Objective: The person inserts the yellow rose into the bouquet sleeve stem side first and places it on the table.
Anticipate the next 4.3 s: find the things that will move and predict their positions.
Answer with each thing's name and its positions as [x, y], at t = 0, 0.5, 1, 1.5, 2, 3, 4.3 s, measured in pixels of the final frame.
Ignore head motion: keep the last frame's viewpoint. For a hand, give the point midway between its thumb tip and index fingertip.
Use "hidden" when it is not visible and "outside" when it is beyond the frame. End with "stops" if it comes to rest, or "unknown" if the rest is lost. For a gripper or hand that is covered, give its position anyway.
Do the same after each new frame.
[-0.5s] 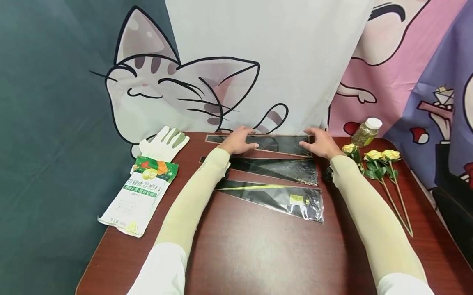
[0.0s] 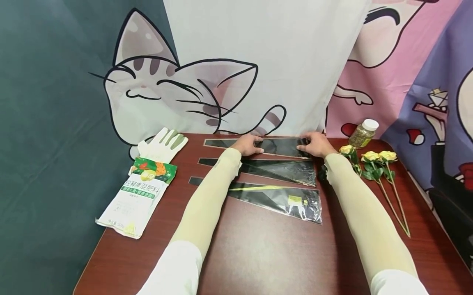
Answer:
left hand: [263, 145] [263, 146] [263, 147] [263, 146] [263, 146] [295, 141] [295, 139]

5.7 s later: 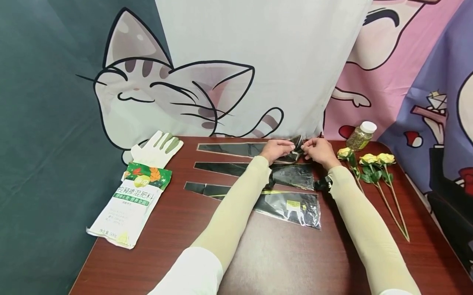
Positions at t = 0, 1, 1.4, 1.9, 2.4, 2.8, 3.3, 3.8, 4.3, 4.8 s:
yellow rose: [357, 177] [357, 177] [357, 177] [357, 177] [358, 179] [356, 178] [350, 162] [340, 146] [342, 131] [341, 126]
right hand: [303, 147] [332, 162] [350, 175] [371, 194] [367, 202] [361, 199] [350, 184] [333, 164] [325, 144] [326, 134]

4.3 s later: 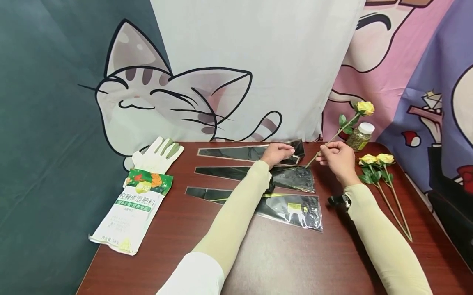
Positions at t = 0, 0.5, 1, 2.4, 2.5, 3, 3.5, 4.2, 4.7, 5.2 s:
yellow rose: [339, 132] [337, 127] [334, 128] [323, 138] [322, 138] [318, 139] [318, 139] [317, 138] [312, 140] [308, 142]
right hand: [323, 146] [324, 136] [319, 138] [306, 146] [304, 146] [301, 145] [308, 143] [314, 139] [308, 142] [304, 143]

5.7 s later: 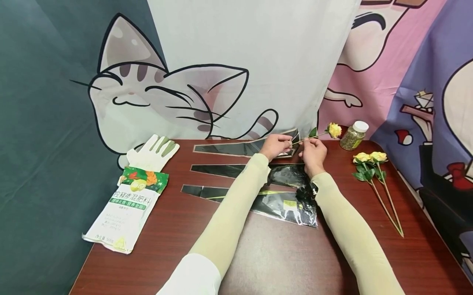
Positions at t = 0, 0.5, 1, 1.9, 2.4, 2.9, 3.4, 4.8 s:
yellow rose: [305, 139] [307, 139] [307, 139] [301, 140] [295, 141] [292, 140] stops
right hand: [306, 139] [312, 137] [315, 136] [315, 137] [306, 139] [299, 140] [294, 141] [297, 136]

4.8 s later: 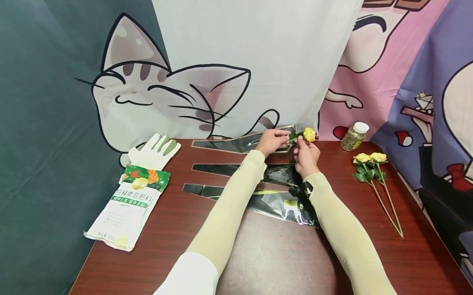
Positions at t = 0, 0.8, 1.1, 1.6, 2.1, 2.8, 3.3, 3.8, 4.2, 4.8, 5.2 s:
yellow rose: [293, 138] [294, 136] [294, 136] [291, 135] [293, 138] [289, 142] [283, 148] [283, 147] [285, 148] [270, 148] [261, 147]
left hand: [290, 135] [293, 134] [293, 134] [289, 133] [290, 134] [290, 135] [291, 135] [290, 135] [290, 136] [277, 135] [255, 137]
right hand: [298, 136] [293, 137] [293, 138] [300, 136] [297, 140] [289, 141] [287, 143] [286, 143] [290, 142] [294, 141] [290, 138]

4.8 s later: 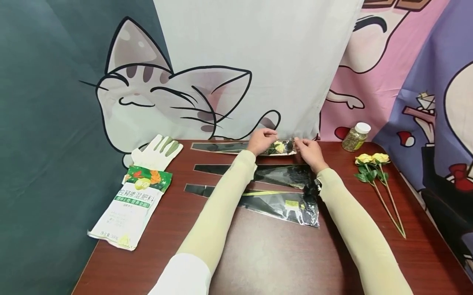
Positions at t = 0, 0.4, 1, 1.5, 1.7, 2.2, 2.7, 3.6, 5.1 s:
yellow rose: [271, 148] [262, 148] [256, 148] stops
black and clear bouquet sleeve: [265, 174] [265, 174] [265, 174] [265, 174] [265, 174] [265, 174] [265, 174] [259, 183] [265, 180]
left hand: [278, 135] [257, 138] [237, 147] [234, 147] [234, 147] [237, 146] [249, 161] [253, 172] [268, 168]
right hand: [295, 142] [291, 139] [291, 141] [294, 139] [294, 140] [299, 144] [300, 158] [300, 171] [307, 168]

